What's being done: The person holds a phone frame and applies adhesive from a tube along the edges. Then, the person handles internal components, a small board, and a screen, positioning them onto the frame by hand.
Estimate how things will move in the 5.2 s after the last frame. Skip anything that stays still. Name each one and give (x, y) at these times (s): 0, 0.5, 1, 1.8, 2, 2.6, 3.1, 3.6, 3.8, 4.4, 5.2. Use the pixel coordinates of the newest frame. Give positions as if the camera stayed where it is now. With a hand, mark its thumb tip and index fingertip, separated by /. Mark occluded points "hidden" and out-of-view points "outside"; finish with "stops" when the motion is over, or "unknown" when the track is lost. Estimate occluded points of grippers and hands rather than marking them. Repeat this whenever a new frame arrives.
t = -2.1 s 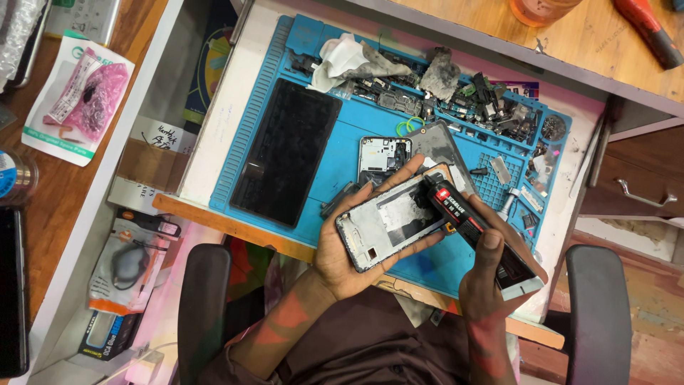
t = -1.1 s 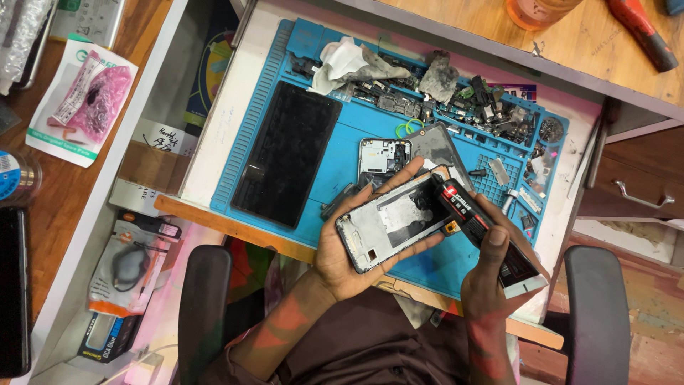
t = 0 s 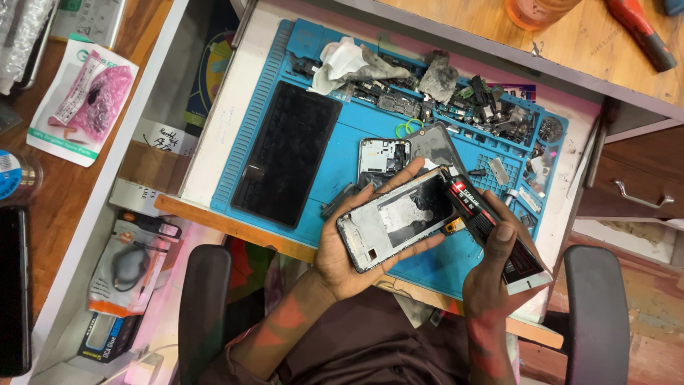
phone frame with orange rim: (395, 220) (395, 220) (394, 220) (401, 217) (403, 217) (400, 218) (395, 218) (388, 220) (384, 223) (389, 235) (388, 235)
black and red adhesive tube: (496, 232) (492, 233) (499, 231) (505, 230) (507, 232) (502, 232) (499, 231) (522, 235) (533, 229) (495, 244) (462, 239)
left hand: (362, 183)/(420, 162) (362, 183)/(419, 162) (362, 184)/(419, 163) (367, 183)/(422, 159) (373, 186)/(425, 159) (367, 190)/(422, 160) (366, 190)/(420, 161) (357, 202)/(407, 172) (349, 216)/(397, 167) (340, 234)/(399, 156) (365, 222)/(403, 153)
right hand: (507, 225)/(491, 198) (504, 225)/(490, 197) (509, 223)/(497, 197) (517, 221)/(503, 195) (519, 226)/(504, 197) (512, 225)/(500, 197) (511, 224)/(497, 198) (554, 238)/(522, 201) (576, 233)/(538, 203) (521, 245)/(494, 213) (463, 238)/(464, 203)

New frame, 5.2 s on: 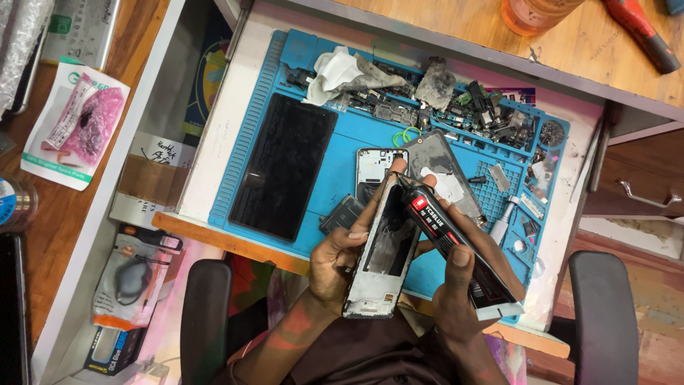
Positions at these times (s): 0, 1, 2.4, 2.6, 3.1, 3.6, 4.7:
phone frame with orange rim: (385, 247) (385, 248) (393, 258) (399, 275) (387, 262) (384, 261) (393, 257)
black and red adhesive tube: (460, 249) (456, 251) (510, 217) (499, 195) (475, 199) (442, 222) (447, 228)
small black tube cap: (478, 180) (478, 180) hidden hidden hidden hidden (495, 192)
left hand: (361, 236)/(398, 164) (359, 239)/(397, 173) (370, 234)/(416, 176) (351, 241)/(439, 200) (388, 269)/(413, 182) (370, 297)/(413, 241) (393, 271)/(438, 236)
right hand: (460, 249)/(461, 212) (455, 247)/(461, 215) (559, 233)/(526, 202) (525, 219)/(494, 203) (481, 231)/(477, 199) (429, 263)/(445, 224) (503, 196)/(499, 183)

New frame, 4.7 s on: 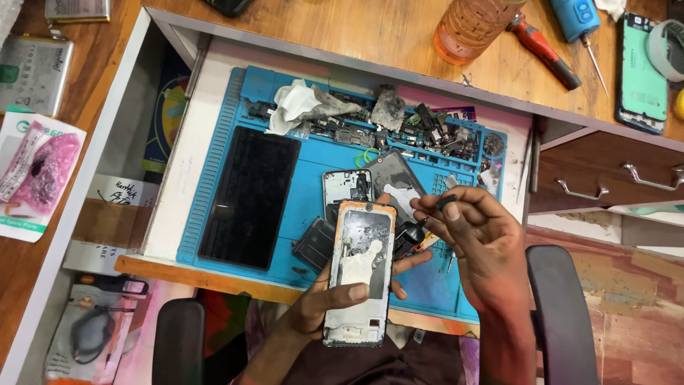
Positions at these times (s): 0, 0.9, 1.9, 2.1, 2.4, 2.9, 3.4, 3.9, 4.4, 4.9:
phone frame with orange rim: (359, 274) (360, 272) (360, 272) (361, 272) (362, 272) (364, 273) (345, 264) (296, 243) (294, 245) (304, 244)
black and red adhesive tube: (406, 240) (407, 237) (407, 237) (408, 236) (409, 236) (412, 240) (530, 202) (516, 184) (509, 195) (509, 195)
phone screen panel with orange flex cable: (403, 195) (403, 195) (403, 195) (403, 195) (403, 195) (403, 195) (403, 195) (403, 195) (407, 200) (425, 206)
small black tube cap: (446, 201) (440, 199) (439, 199) (439, 198) (439, 202) (433, 219) (586, 147) (520, 140) (518, 150) (518, 150)
left hand: (360, 288)/(400, 247) (361, 289)/(399, 239) (361, 288)/(398, 240) (360, 287)/(400, 239) (362, 288)/(401, 242) (363, 290)/(395, 236) (340, 274)/(355, 187) (270, 233)/(302, 170) (258, 229)/(289, 167) (261, 213)/(306, 171)
right hand: (452, 205)/(447, 192) (446, 206)/(440, 192) (446, 205)/(442, 189) (448, 205)/(442, 189) (446, 208)/(444, 191) (421, 238)/(418, 219) (569, 178)/(552, 162) (491, 165)/(518, 149) (406, 207)/(418, 186) (489, 206)/(418, 182)

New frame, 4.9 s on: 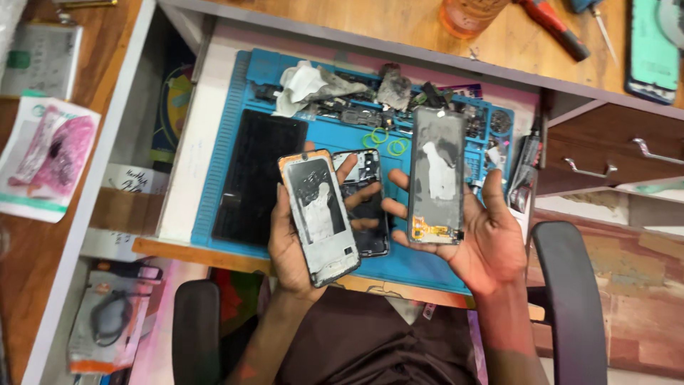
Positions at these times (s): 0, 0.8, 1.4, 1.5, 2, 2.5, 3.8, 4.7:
phone screen panel with orange flex cable: (437, 176) (385, 211) (339, 213) (338, 213) (340, 214) (337, 215) (328, 219) (330, 219)
left hand: (276, 187)/(317, 146) (258, 189)/(312, 143) (267, 201)/(333, 171) (268, 201)/(334, 169) (268, 199)/(333, 169) (269, 201)/(335, 169) (273, 202)/(309, 147) (286, 204)/(305, 149)
right hand: (503, 171)/(429, 153) (377, 229)/(380, 182) (320, 232)/(358, 181) (321, 236)/(358, 183) (318, 233)/(361, 185) (319, 237)/(356, 187) (311, 240)/(342, 190) (318, 245)/(348, 184)

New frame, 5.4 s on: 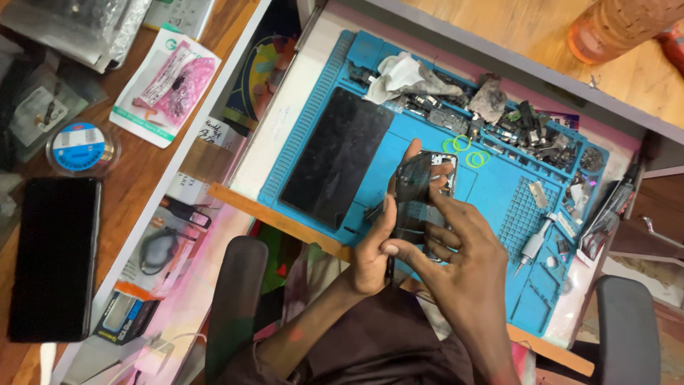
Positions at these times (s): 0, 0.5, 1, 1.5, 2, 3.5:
phone frame with orange rim: (408, 217) (418, 219) (407, 215) (402, 209) (427, 218) (435, 206)
phone screen panel with orange flex cable: (413, 217) (420, 219) (407, 215) (402, 209) (427, 218) hidden
left hand: (384, 196)/(414, 144) (390, 192)/(427, 148) (408, 193)/(407, 142) (408, 191)/(409, 157) (435, 212)/(426, 191) (435, 223)/(432, 185)
right hand: (390, 248)/(435, 188) (391, 245)/(448, 189) (461, 244)/(440, 226) (437, 264)/(421, 247) (448, 254)/(438, 239) (481, 240)/(460, 228)

